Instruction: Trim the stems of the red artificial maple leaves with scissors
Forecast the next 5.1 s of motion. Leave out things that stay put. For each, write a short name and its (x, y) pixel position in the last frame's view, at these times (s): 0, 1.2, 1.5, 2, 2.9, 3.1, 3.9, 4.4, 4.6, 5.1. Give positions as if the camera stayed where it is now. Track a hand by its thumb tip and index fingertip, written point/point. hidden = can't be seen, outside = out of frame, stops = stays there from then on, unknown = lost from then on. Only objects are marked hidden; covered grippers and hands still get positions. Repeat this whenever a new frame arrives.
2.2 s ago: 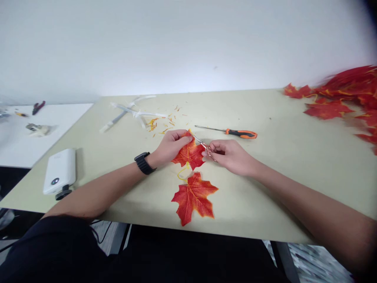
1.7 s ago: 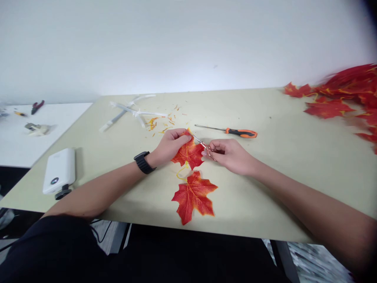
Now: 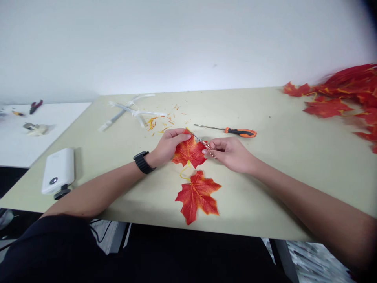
pair of red maple leaves on a yellow stem: (192, 171) (193, 174) (193, 174) (194, 174) (196, 173) (195, 174) (196, 176) (196, 177) stops
small metal scissors: (203, 143) (203, 143) (203, 144) (203, 144) (203, 146) (203, 145) (204, 146) (207, 141) (208, 138) (213, 131)
left hand: (193, 137)/(190, 142) (194, 136)/(192, 142) (193, 135)/(191, 142) (193, 134)/(190, 145) (194, 135)/(189, 145) (194, 135)/(189, 146) (196, 137)/(191, 148) (194, 138)/(189, 148) (193, 139)/(189, 148) (201, 143)/(196, 150)
right hand: (202, 150)/(218, 155) (201, 151)/(218, 156) (201, 151)/(218, 156) (200, 151)/(216, 157) (198, 153)/(216, 156) (198, 153)/(216, 156) (199, 152)/(216, 157) (201, 144)/(216, 156) (202, 143)/(215, 155) (206, 139)/(216, 149)

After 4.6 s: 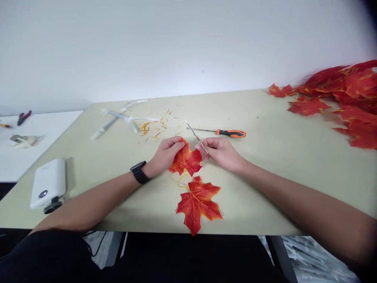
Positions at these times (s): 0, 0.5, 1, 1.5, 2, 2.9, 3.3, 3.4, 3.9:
pair of red maple leaves on a yellow stem: (191, 179) (193, 180) (192, 179) (182, 168) (181, 166) (181, 168) stops
small metal scissors: (200, 141) (204, 134) (204, 136) (213, 126) (197, 143) (195, 145) stops
left hand: (186, 143)/(182, 152) (193, 146)/(189, 153) (197, 152)/(188, 139) (190, 139)/(189, 143) (183, 133)/(181, 143) (185, 134)/(184, 141) (187, 136)/(187, 142) stops
right hand: (194, 146)/(208, 157) (198, 142)/(208, 151) (198, 144)/(207, 151) (205, 133)/(214, 144) (194, 150)/(207, 157) (195, 153)/(206, 159) stops

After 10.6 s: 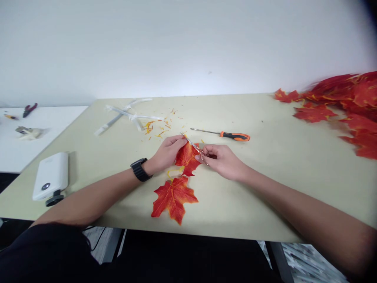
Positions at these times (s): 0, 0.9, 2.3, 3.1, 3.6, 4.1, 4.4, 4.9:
small metal scissors: (198, 149) (197, 149) (198, 149) (210, 133) (207, 136) (208, 135) (211, 133) (211, 131)
left hand: (189, 140)/(184, 150) (190, 140)/(184, 150) (191, 141)/(186, 151) (195, 155)/(192, 153) (200, 156)/(195, 156) (200, 155)/(196, 153) (199, 153)/(191, 151) (200, 150)/(193, 150)
right hand: (196, 156)/(209, 162) (198, 157)/(208, 162) (195, 156)/(210, 162) (204, 140)/(215, 150) (201, 144)/(208, 152) (202, 144)/(212, 152) (203, 144)/(216, 148) (203, 143)/(214, 148)

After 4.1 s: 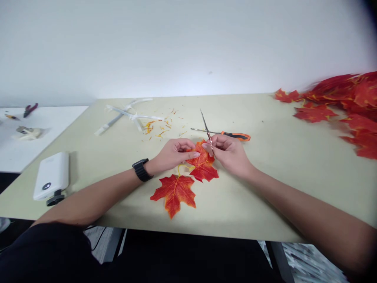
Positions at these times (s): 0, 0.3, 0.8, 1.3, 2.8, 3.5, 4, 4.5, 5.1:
pair of red maple leaves on a yellow stem: (187, 176) (187, 174) (186, 173) (187, 173) (187, 169) (187, 168) (188, 166) stops
small metal scissors: (209, 134) (212, 133) (212, 131) (210, 132) (212, 132) (213, 132) (215, 129) stops
right hand: (202, 144)/(213, 151) (203, 143)/(216, 148) (204, 143)/(214, 148) (203, 143)/(214, 150) (205, 142)/(216, 148) (206, 142)/(215, 147) (209, 141)/(217, 146) stops

